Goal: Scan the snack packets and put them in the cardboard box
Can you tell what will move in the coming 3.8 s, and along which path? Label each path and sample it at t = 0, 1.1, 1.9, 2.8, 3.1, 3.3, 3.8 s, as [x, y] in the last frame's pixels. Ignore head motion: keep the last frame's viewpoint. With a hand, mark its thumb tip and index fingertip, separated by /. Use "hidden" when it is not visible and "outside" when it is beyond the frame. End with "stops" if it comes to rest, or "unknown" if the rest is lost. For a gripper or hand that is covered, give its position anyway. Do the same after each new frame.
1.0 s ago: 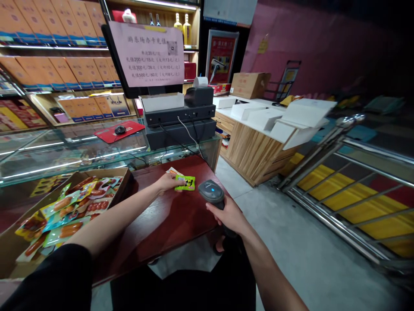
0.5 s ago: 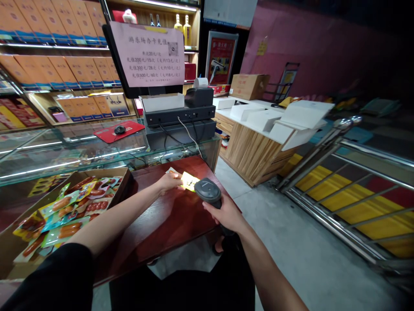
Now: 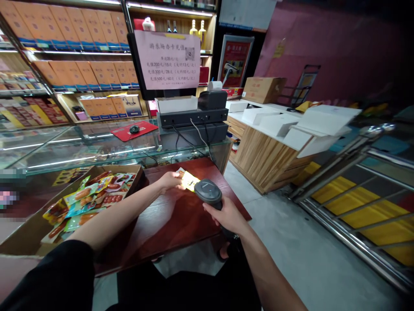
handheld barcode scanner: [210, 194] [199, 188] [232, 197] [228, 196] [227, 196] [214, 193] [181, 187]
long yellow snack packet: [180, 171] [180, 171] [194, 181] [194, 171] [193, 171] [173, 168] [71, 188]
left hand: [190, 185]/[190, 180] [133, 171]/[133, 168] [191, 182]/[195, 181] [191, 172]/[192, 169] [190, 172]/[190, 168] [170, 169]/[169, 166] [135, 196]/[123, 178]
right hand: [204, 204]/[207, 203] [194, 197]/[198, 197] [225, 206]/[226, 203] [221, 204]/[224, 205] [220, 204]/[222, 204] [208, 202]/[212, 202] [174, 203]/[177, 193]

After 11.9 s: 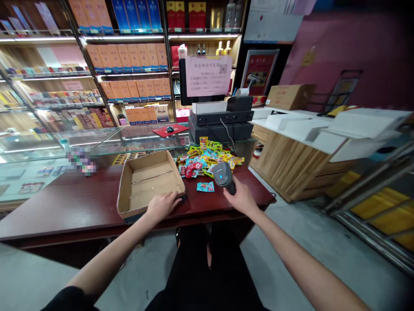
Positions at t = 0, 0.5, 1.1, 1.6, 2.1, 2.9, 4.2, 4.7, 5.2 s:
handheld barcode scanner: [223, 175] [224, 180] [226, 170] [204, 164] [200, 161] [193, 153] [213, 165] [210, 159] [210, 157]
shallow cardboard box: [150, 181] [143, 179] [139, 177] stops
blue sausage snack packet: [205, 187] [205, 187] [207, 184] [188, 158] [185, 155] hidden [139, 184] stops
red snack packet: [191, 170] [191, 170] [191, 170] [191, 170] [191, 170] [191, 170] [195, 160] [191, 154] [191, 153]
left hand: [180, 199]/[175, 197] [168, 195]/[169, 191] [209, 186]/[201, 179] [188, 157]/[186, 157] [184, 154]/[182, 154] [147, 154]/[144, 154] [195, 161]/[191, 162] [194, 157]/[191, 157] [195, 157]/[191, 156]
right hand: [224, 189]/[223, 181] [225, 190]/[223, 182] [230, 180]/[224, 171] [203, 171]/[201, 166] [200, 169]/[197, 164] [191, 160]/[192, 159] [212, 172]/[212, 170] [208, 166]/[207, 162] [208, 166]/[207, 162]

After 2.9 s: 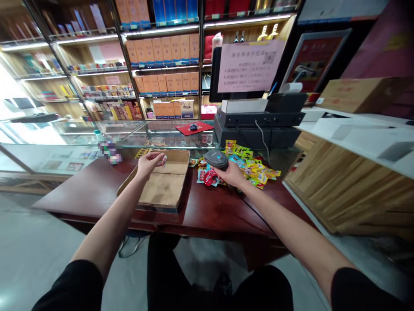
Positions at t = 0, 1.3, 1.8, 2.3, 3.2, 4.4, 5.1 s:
handheld barcode scanner: [217, 160] [240, 177] [237, 169] [237, 168] [251, 172] [248, 176] [227, 168]
red snack packet: [210, 177] [217, 167] [213, 159] [214, 159] [170, 182] stops
blue sausage snack packet: hidden hidden hidden [220, 172] [219, 172] [222, 165] [179, 160]
left hand: [166, 155]/[163, 154] [218, 168]/[212, 167] [217, 163]/[213, 162] [219, 164]/[214, 161] [224, 183]/[224, 179] [226, 171]/[222, 168] [181, 162]/[179, 159]
right hand: [214, 168]/[214, 166] [236, 185]/[237, 182] [233, 178]/[232, 173] [233, 177]/[232, 172] [247, 181]/[246, 177] [245, 188]/[243, 179] [223, 179]/[223, 173]

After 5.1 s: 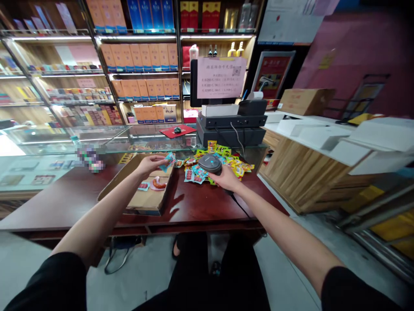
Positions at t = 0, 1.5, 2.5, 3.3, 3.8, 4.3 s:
handheld barcode scanner: [210, 164] [218, 164] [193, 163] [261, 167] [237, 168] [211, 164]
blue sausage snack packet: [166, 161] [153, 181] stops
blue sausage snack packet: [198, 171] [194, 158] [164, 175] stops
long orange stick snack packet: hidden hidden hidden [216, 171] [205, 166] [188, 164]
left hand: [168, 162]/[166, 160] [196, 159]/[189, 156] [153, 157]/[150, 159] [224, 167]/[223, 164] [204, 165]/[201, 162] [180, 162]/[179, 161]
right hand: [208, 173]/[207, 168] [217, 172]/[215, 169] [192, 171]/[191, 168] [257, 174]/[259, 177] [234, 175]/[236, 175] [210, 171]/[208, 168]

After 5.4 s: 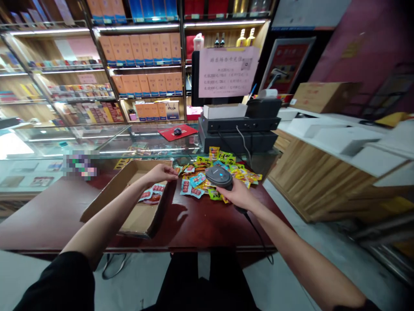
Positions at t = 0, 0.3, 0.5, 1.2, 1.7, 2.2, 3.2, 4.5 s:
handheld barcode scanner: [219, 178] [251, 185] [263, 189] [227, 173] [211, 171] [212, 171] [223, 160] [216, 172]
long orange stick snack packet: [151, 185] [141, 188] stops
small yellow snack packet: hidden hidden [228, 183] [201, 164] [192, 164] [194, 163] [146, 173] hidden
light blue snack packet: [197, 180] [197, 180] [197, 180] [197, 180] [197, 180] [197, 180] [197, 180] [195, 170]
left hand: [179, 179]/[177, 177] [218, 186]/[216, 183] [228, 192]/[229, 183] [208, 168]/[202, 165] [194, 163]/[188, 163] [195, 162]/[189, 163] [147, 165]/[141, 166] [197, 172]/[195, 171]
right hand: [216, 187]/[216, 180] [248, 194]/[248, 191] [258, 197]/[258, 195] [225, 183]/[224, 179] [210, 180]/[207, 175] [212, 179]/[209, 176] [217, 169]/[222, 172] [216, 180]/[212, 173]

